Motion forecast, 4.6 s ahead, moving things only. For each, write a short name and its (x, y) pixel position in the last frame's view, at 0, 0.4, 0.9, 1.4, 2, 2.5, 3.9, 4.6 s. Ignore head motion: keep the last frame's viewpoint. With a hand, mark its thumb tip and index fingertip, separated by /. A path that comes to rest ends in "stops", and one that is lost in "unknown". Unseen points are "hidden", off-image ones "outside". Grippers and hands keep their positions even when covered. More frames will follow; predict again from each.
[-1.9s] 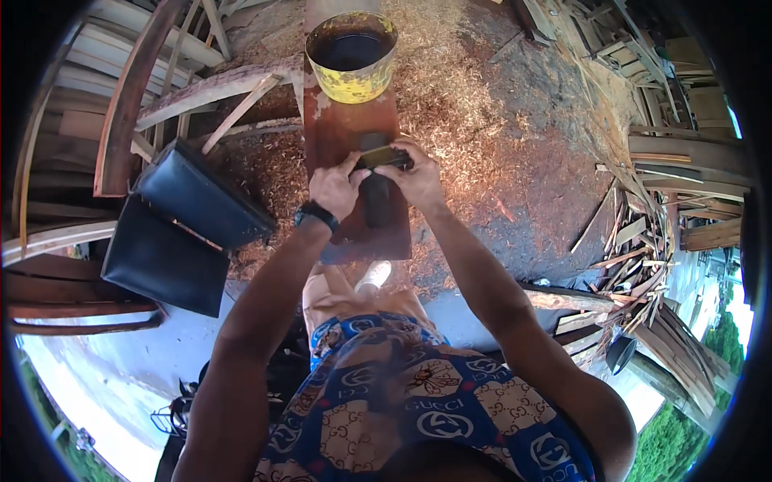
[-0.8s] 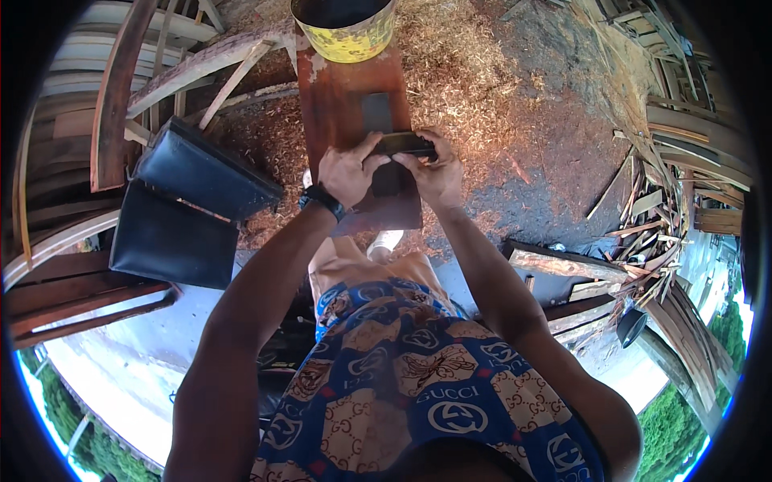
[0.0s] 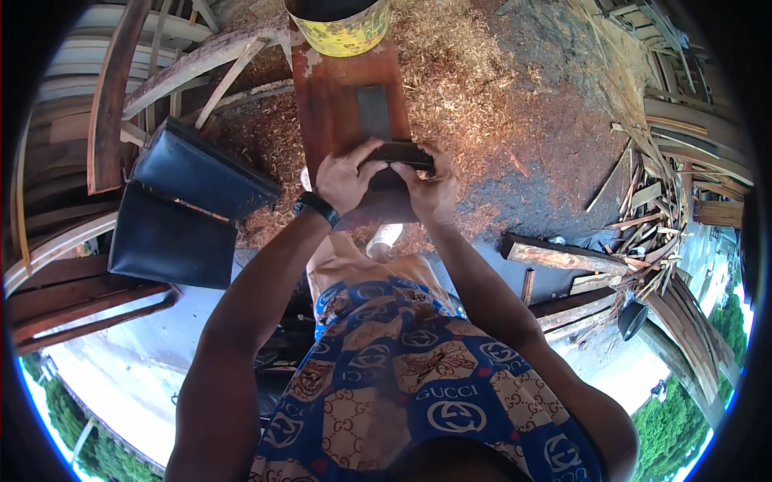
dark metal planer blade in holder: (397, 153) (392, 144) (387, 155) (381, 151) (366, 101) (359, 99) (370, 105) (391, 131)
left hand: (383, 160)/(379, 141) (377, 154)/(372, 133) (367, 157)/(365, 138) (366, 160)/(362, 136) (357, 112)/(339, 87) (353, 107)/(327, 91) (361, 119)/(342, 103) (378, 151)/(367, 133)
right hand: (396, 157)/(419, 142) (391, 149)/(413, 133) (400, 169)/(409, 145) (394, 166)/(405, 146) (372, 121)/(384, 102) (362, 117)/(371, 98) (392, 128)/(396, 103) (394, 145)/(405, 117)

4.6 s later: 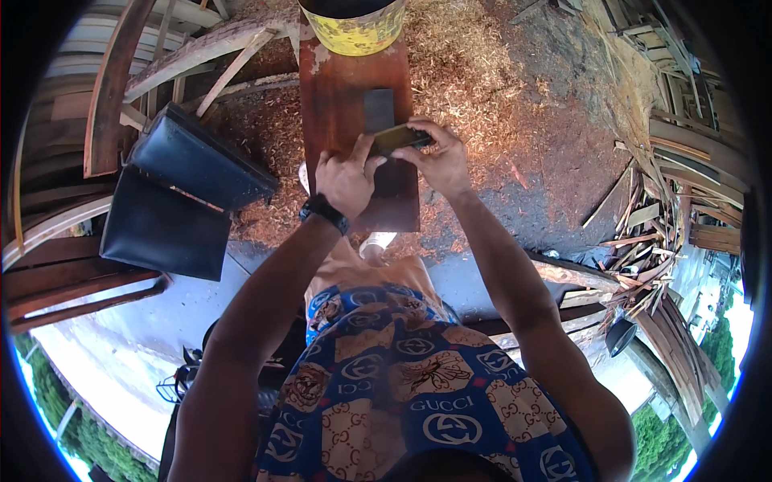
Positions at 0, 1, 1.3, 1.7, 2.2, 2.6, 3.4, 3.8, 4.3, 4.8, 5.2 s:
dark metal planer blade in holder: (396, 139) (403, 105) (407, 154) (397, 155) (390, 149) (386, 154) (385, 150) (376, 122) (367, 133) (359, 148) (355, 132)
left hand: (381, 158)/(371, 139) (387, 123)/(382, 106) (385, 160)/(386, 139) (372, 161)/(374, 140) (366, 158)/(369, 137) (364, 151)/(366, 132) (360, 152)/(365, 132) (351, 129)/(356, 107) (354, 142)/(345, 112) (349, 159)/(332, 131) (345, 150)/(325, 122)
right hand: (397, 153)/(411, 125) (397, 116)/(418, 98) (401, 158)/(423, 140) (391, 162)/(408, 143) (381, 159)/(407, 143) (382, 158)/(407, 144) (395, 162)/(413, 143) (383, 143)/(399, 124) (367, 150)/(384, 130) (362, 163)/(374, 139) (360, 157)/(371, 135)

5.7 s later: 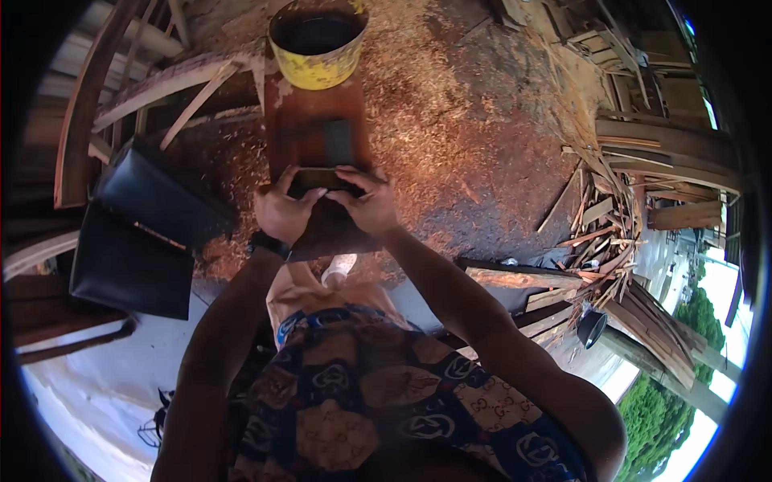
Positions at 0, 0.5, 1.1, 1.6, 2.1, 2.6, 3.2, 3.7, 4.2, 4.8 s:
dark metal planer blade in holder: (320, 180) (332, 188) (325, 142) (333, 131) (348, 139) (358, 144) (362, 185) (362, 179) (363, 154) (360, 176)
left hand: (320, 189)/(295, 167) (329, 196)/(303, 174) (326, 150)/(297, 132) (324, 143)/(302, 123) (335, 157)/(327, 137) (341, 158)/(332, 139) (342, 200)/(339, 177) (342, 195)/(338, 174) (345, 167)/(342, 148) (326, 175)/(324, 168)
right hand: (331, 196)/(338, 176) (339, 204)/(346, 182) (333, 161)/(340, 140) (346, 150)/(351, 129) (361, 162)/(366, 140) (355, 161)/(368, 136) (354, 195)/(374, 168) (355, 189)/(375, 166) (354, 165)/(376, 144) (360, 197)/(378, 176)

